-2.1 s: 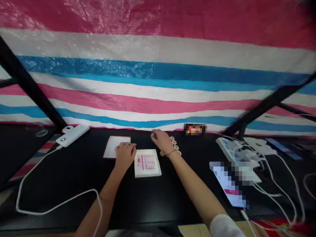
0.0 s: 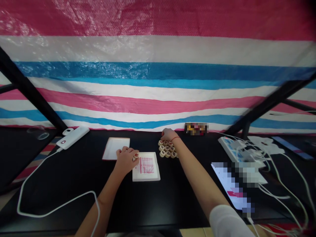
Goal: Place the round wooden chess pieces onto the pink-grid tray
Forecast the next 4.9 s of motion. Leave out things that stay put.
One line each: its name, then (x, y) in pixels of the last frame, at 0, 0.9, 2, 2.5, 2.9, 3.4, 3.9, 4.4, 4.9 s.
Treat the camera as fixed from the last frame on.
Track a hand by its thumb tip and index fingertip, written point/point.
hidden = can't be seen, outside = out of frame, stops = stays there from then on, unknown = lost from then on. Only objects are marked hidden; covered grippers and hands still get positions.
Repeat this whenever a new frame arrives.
round wooden chess piece: (163, 135) (146, 157) (143, 157) (143, 157) hidden hidden hidden hidden hidden
round wooden chess piece: hidden hidden hidden (166, 137) (152, 144) (160, 147) (154, 151) (150, 156) (148, 157)
left hand: (137, 157)/(139, 153) (142, 162)/(142, 151) (143, 159)/(144, 154) (142, 160)/(144, 154) (148, 152)/(149, 141) (146, 156)/(146, 156) (146, 162)/(147, 160) (146, 160)/(148, 157) (144, 159)/(148, 152)
right hand: (163, 140)/(162, 137) (147, 159)/(141, 157) (168, 137)/(167, 134) (168, 141)/(165, 138) (152, 143)/(151, 139) (160, 144)/(160, 144) (153, 153)/(153, 149) (153, 158)/(150, 154) (150, 160)/(147, 158)

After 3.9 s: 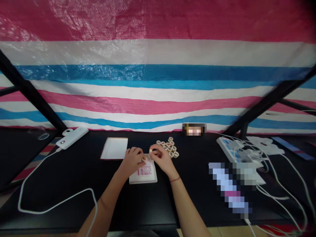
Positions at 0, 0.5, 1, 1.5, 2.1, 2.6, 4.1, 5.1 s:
round wooden chess piece: (151, 151) (146, 155) stops
round wooden chess piece: (171, 139) (171, 139) (171, 139) (171, 139) (168, 135) (147, 150) (150, 157) hidden
round wooden chess piece: hidden hidden hidden hidden hidden hidden (158, 143) (143, 150)
left hand: (143, 162)/(144, 160) (143, 160)/(145, 157) (141, 159)/(145, 153) (145, 161)/(147, 152) (145, 160)/(148, 154) (146, 154)/(148, 146) (146, 161)/(148, 154) (140, 152)/(142, 145)
right hand: (150, 153)/(150, 149) (150, 158)/(147, 154) (147, 160)/(144, 158) (153, 150)/(151, 148) (169, 138)/(169, 136) (145, 150)/(146, 149) (151, 159)/(149, 157) (142, 150)/(143, 145)

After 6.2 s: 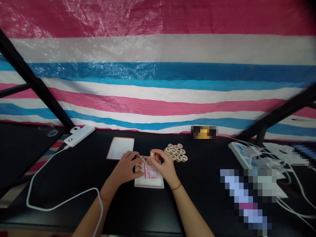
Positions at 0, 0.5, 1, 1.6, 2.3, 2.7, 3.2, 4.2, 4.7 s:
round wooden chess piece: (153, 154) (141, 167) (140, 166) (141, 162) (141, 162) hidden hidden hidden hidden
round wooden chess piece: (170, 146) (170, 146) (170, 146) (170, 142) (170, 139) (160, 140) (157, 152) (160, 153) (151, 164)
left hand: (141, 171)/(142, 165) (138, 171)/(145, 155) (137, 167)/(143, 154) (143, 166)/(143, 151) (145, 164)/(144, 154) (147, 156)/(147, 143) (149, 159)/(153, 156) (152, 168)/(155, 154) (148, 170)/(154, 152)
right hand: (151, 157)/(151, 152) (143, 168)/(140, 167) (142, 168)/(140, 166) (167, 143)/(168, 142) (168, 146)/(169, 142) (159, 140)/(159, 140) (157, 152)/(157, 150) (159, 155)/(159, 152) (153, 168)/(151, 167)

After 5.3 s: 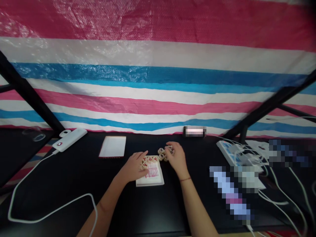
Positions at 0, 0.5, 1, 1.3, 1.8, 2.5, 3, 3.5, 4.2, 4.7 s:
round wooden chess piece: hidden hidden (167, 145) (166, 144) (167, 144) (165, 143) (152, 166) (156, 166) (150, 165) (150, 165)
left hand: (146, 170)/(148, 152) (145, 169)/(148, 154) (145, 169)/(149, 154) (145, 169)/(149, 154) (144, 169)/(149, 154) (144, 169)/(148, 154) (146, 170)/(150, 161) (144, 168)/(152, 165) (154, 170)/(154, 156) (151, 168)/(154, 158)
right hand: (167, 148)/(165, 145) (169, 147)/(165, 145) (168, 147)/(165, 145) (166, 147)/(163, 144) (168, 147)/(164, 145) (165, 144)/(161, 143) (153, 170)/(149, 167) (158, 169)/(153, 164) (169, 149)/(168, 142) (170, 144)/(169, 141)

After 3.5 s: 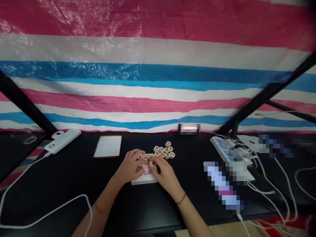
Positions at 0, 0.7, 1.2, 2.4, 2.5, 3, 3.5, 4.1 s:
round wooden chess piece: (168, 144) (168, 144) (167, 140) (158, 155) (158, 158) (151, 163) stops
round wooden chess piece: (157, 149) (157, 149) (157, 149) (157, 149) (157, 149) (157, 149) (157, 147) (145, 147)
left hand: (140, 166)/(148, 163) (150, 168)/(150, 154) (147, 166)/(149, 156) (150, 166)/(153, 159) (149, 167)/(151, 155) (146, 168)/(148, 155) (145, 170)/(148, 154) (142, 158)/(144, 147)
right hand: (153, 166)/(149, 162) (164, 146)/(164, 140) (166, 141)/(164, 139) (158, 157)/(157, 153) (158, 161)/(155, 156) (153, 167)/(151, 166) (156, 147)/(156, 144) (144, 147)/(144, 144)

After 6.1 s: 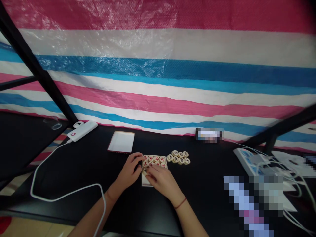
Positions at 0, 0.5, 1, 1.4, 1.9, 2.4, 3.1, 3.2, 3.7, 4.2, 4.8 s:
round wooden chess piece: (175, 153) (175, 153) (172, 147) (155, 172) (161, 172) (153, 174) (151, 170) (151, 170) (151, 170) hidden hidden
round wooden chess piece: (180, 155) (180, 155) (180, 155) (180, 155) (180, 155) (180, 155) (180, 155) (180, 155) (179, 152) (168, 152) (173, 159)
left hand: (138, 165)/(145, 159) (147, 157)/(151, 151) (141, 157)/(145, 155) (143, 165)/(150, 165) (146, 178)/(152, 179) (143, 171)/(153, 165) (151, 174)/(159, 160) (151, 174)/(159, 160) (150, 177)/(157, 161) (154, 167)/(157, 154) (159, 174)/(161, 175)
right hand: (148, 175)/(147, 177) (176, 150)/(176, 149) (171, 147)/(170, 146) (154, 176)/(150, 173) (162, 176)/(156, 171) (154, 178)/(154, 177) (183, 153)/(180, 149) (182, 154)/(178, 150) (179, 154)/(175, 151) (167, 151)/(165, 147) (174, 153)/(171, 151)

